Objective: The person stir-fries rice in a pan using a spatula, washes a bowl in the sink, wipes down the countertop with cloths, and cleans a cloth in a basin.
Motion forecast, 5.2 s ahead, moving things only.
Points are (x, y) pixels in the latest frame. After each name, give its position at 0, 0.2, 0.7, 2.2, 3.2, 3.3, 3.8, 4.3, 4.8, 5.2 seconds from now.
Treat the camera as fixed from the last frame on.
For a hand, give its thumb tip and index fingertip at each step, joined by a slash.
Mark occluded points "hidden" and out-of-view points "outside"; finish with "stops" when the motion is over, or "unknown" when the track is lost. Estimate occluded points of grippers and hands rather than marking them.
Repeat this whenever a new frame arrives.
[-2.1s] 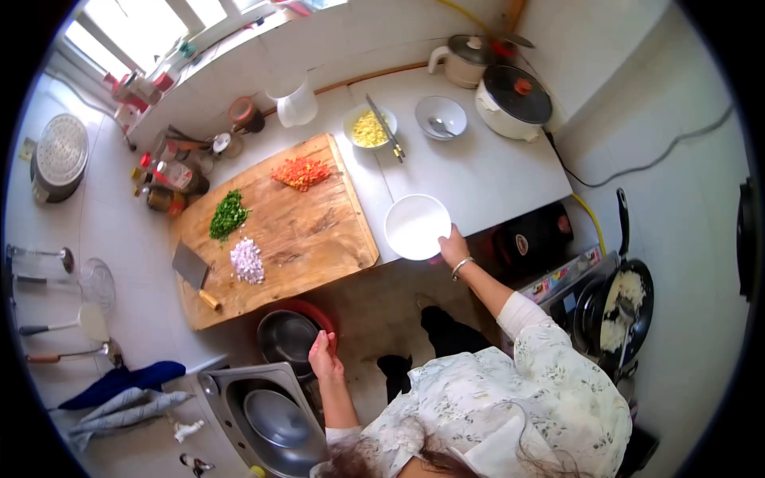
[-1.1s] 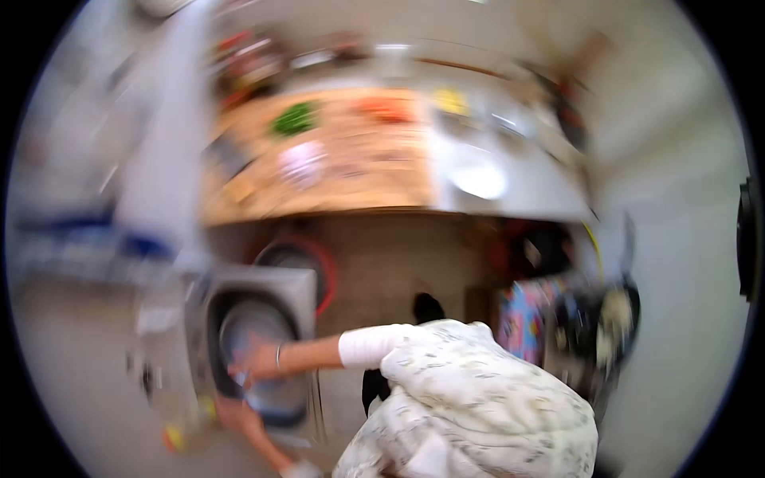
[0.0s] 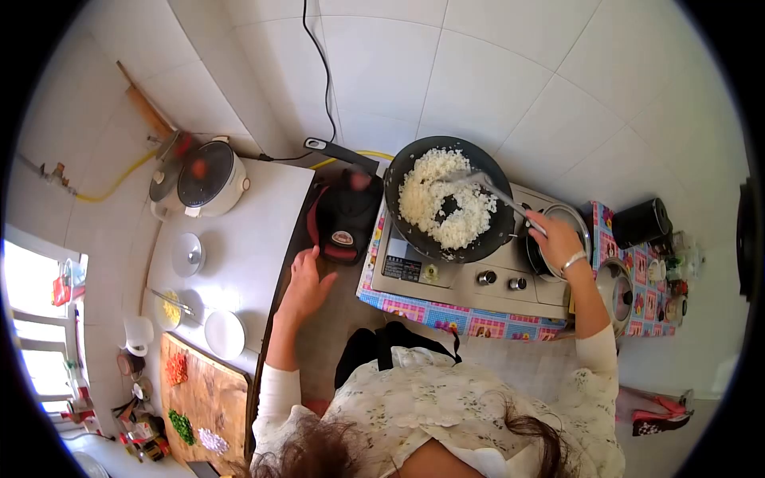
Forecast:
metal spatula: (502, 197) (475, 173) (488, 165) (481, 177) (503, 171) (510, 168) (447, 171) (483, 148) (470, 189) (478, 167)
left hand: (330, 275)/(313, 246) (332, 213)/(324, 184) (338, 163)/(342, 150) (338, 158)/(343, 156) stops
right hand: (532, 229)/(527, 212) (501, 202)/(496, 192) (549, 200)/(564, 206) (519, 220)/(539, 227) (542, 218)/(555, 222) (541, 213)/(551, 220) (506, 215)/(500, 198) (516, 200)/(521, 190) (542, 248)/(528, 228) (522, 224)/(516, 203)

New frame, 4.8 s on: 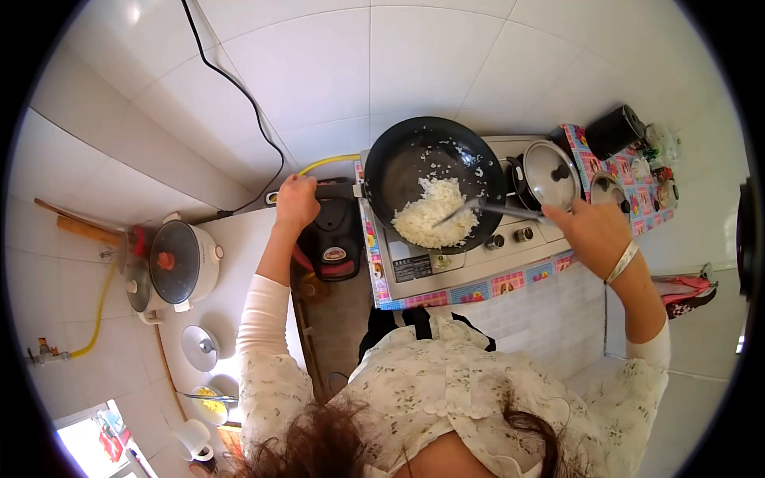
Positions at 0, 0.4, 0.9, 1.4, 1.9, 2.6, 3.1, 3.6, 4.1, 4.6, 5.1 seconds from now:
metal spatula: (496, 209) (483, 169) (499, 227) (488, 206) (475, 181) (458, 191) (488, 198) (501, 198) (492, 163) (496, 215) (462, 190)
right hand: (566, 228)/(546, 211) (534, 202)/(520, 181) (567, 237)/(546, 219) (546, 227)/(529, 207) (531, 209)/(514, 187) (518, 211)/(500, 193) (547, 215)/(528, 197) (566, 215)/(546, 197) (551, 194)/(534, 175) (547, 240)/(540, 219) (512, 217)/(507, 197)

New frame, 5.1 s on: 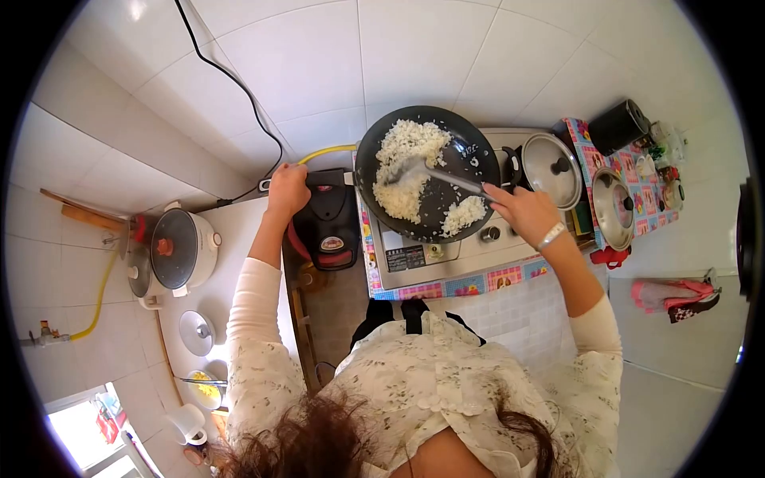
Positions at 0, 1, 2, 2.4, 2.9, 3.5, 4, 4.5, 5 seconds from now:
white bowl: hidden hidden hidden hidden hidden (269, 404) (322, 469) outside outside
metal spatula: (448, 178) (485, 195) (483, 205) (484, 226) (480, 250) (480, 250) hidden hidden hidden
left hand: (298, 183)/(302, 180) (299, 183)/(302, 178) (298, 183)/(305, 174) (305, 189)/(297, 157) (394, 346)/(389, 345) (437, 473)/outside outside outside outside
right hand: (501, 206)/(495, 186) (534, 211)/(527, 193) (528, 247)/(524, 224) (518, 269)/(518, 244) (494, 311)/(496, 307) (304, 406)/(308, 390) (334, 456)/(313, 449) outside outside

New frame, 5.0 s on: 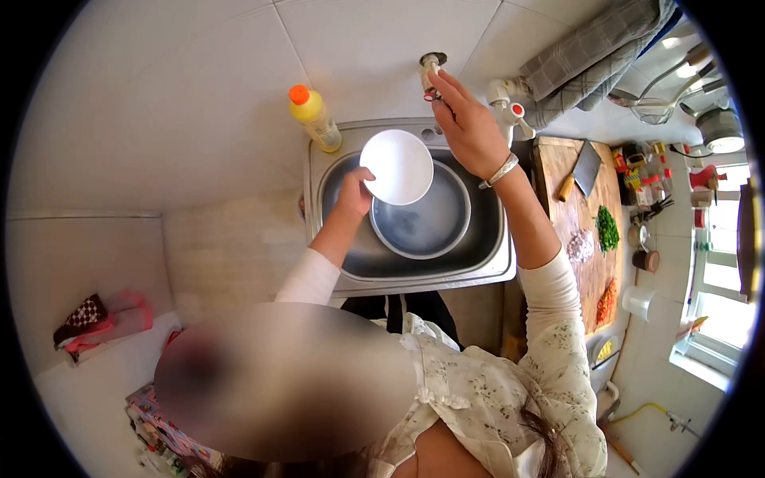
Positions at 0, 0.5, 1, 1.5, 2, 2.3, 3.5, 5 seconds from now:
white bowl: (397, 167) (416, 160) (426, 171) (427, 189) (422, 198) (428, 177) (432, 183) (416, 194)
dark faucet lever: (443, 100) (446, 100) (460, 104) stops
left hand: (370, 177)/(381, 161) (388, 170)/(400, 152) (399, 187)/(407, 170) (359, 189)/(360, 187) (397, 187)/(389, 184) (439, 192)/(434, 185) (415, 166)/(420, 165) (369, 175)/(370, 181)
right hand: (439, 104)/(433, 82) (444, 108)/(429, 80) (441, 188)/(452, 179) (439, 211)/(435, 195) (444, 213)/(446, 190) (431, 218)/(450, 189) (455, 178)/(435, 172) (435, 208)/(430, 194)

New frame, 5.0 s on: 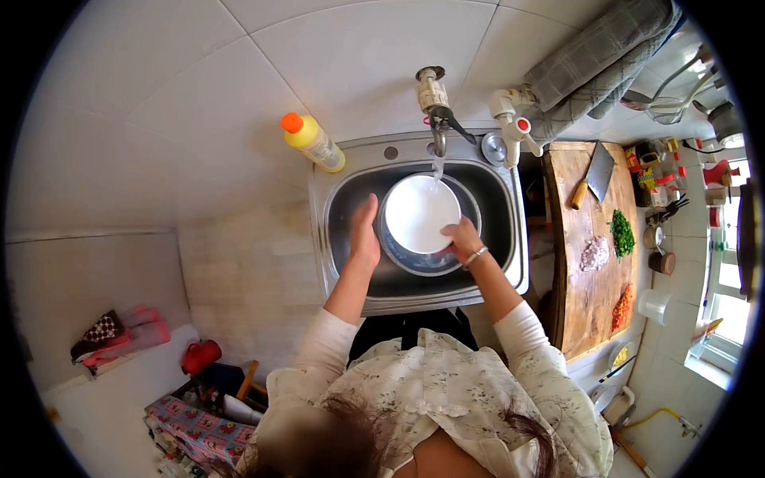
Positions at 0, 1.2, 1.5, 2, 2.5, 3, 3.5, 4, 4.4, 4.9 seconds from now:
white bowl: (422, 214) (417, 202) (407, 206) (415, 198) (421, 219) (432, 263) (439, 250) (435, 262) (469, 327) (544, 388)
left hand: (373, 198)/(375, 202) (389, 220)/(396, 211) (392, 203)/(395, 198) (395, 218)/(401, 206) (397, 222)/(398, 212) (404, 218)/(407, 205) (374, 194)/(362, 184) (369, 249)/(367, 230) (389, 279)/(396, 277) (501, 378)/(502, 361)
right hand: (442, 227)/(438, 211) (399, 235)/(396, 222) (421, 242)/(417, 234) (414, 243)/(411, 236) (443, 218)/(439, 207) (418, 235)/(426, 200) (433, 236)/(424, 226) (423, 239)/(414, 225) (407, 311)/(406, 306) (583, 401)/(581, 402)

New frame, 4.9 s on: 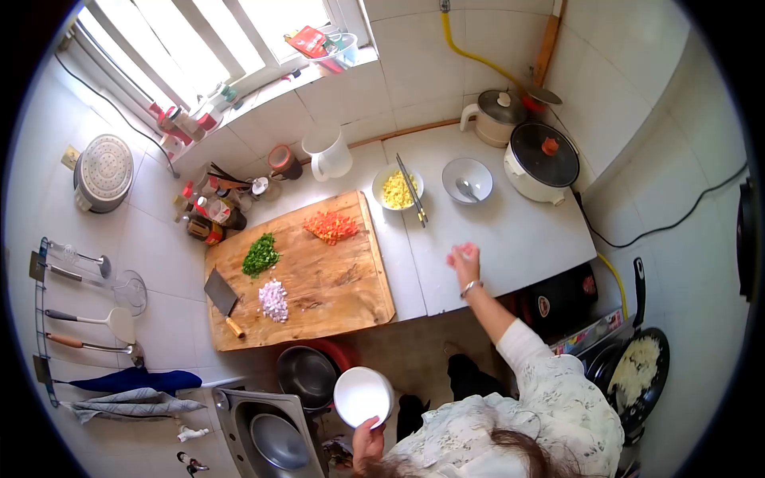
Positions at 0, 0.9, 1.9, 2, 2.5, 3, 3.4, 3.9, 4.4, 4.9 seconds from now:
white bowl: (363, 398) hidden hidden hidden hidden (447, 133) (447, 133) hidden hidden hidden
pale gray-white bowl: (467, 180) (472, 253) (477, 246) (477, 246) (455, 151) (441, 129) stops
metal spoon: (467, 190) (484, 254) (485, 238) (483, 239) (461, 150) (446, 131) (446, 131) (446, 131) hidden hidden
left hand: (376, 420)/(370, 407) (461, 268)/(463, 269) (484, 278)/(481, 265) (469, 278)/(464, 270) (400, 303)/(397, 303) (398, 323)/(396, 322) (414, 294)/(415, 286) (320, 429)/(317, 425) (257, 465)/(256, 464) outside
right hand: (450, 249)/(459, 243) (499, 255)/(499, 248) (496, 253)/(504, 251) (492, 251)/(490, 247) (466, 163)/(464, 161) (456, 165)/(457, 166) (430, 285)/(435, 277) (314, 435)/(310, 428) (275, 475)/(261, 469) (268, 477)/(255, 474)

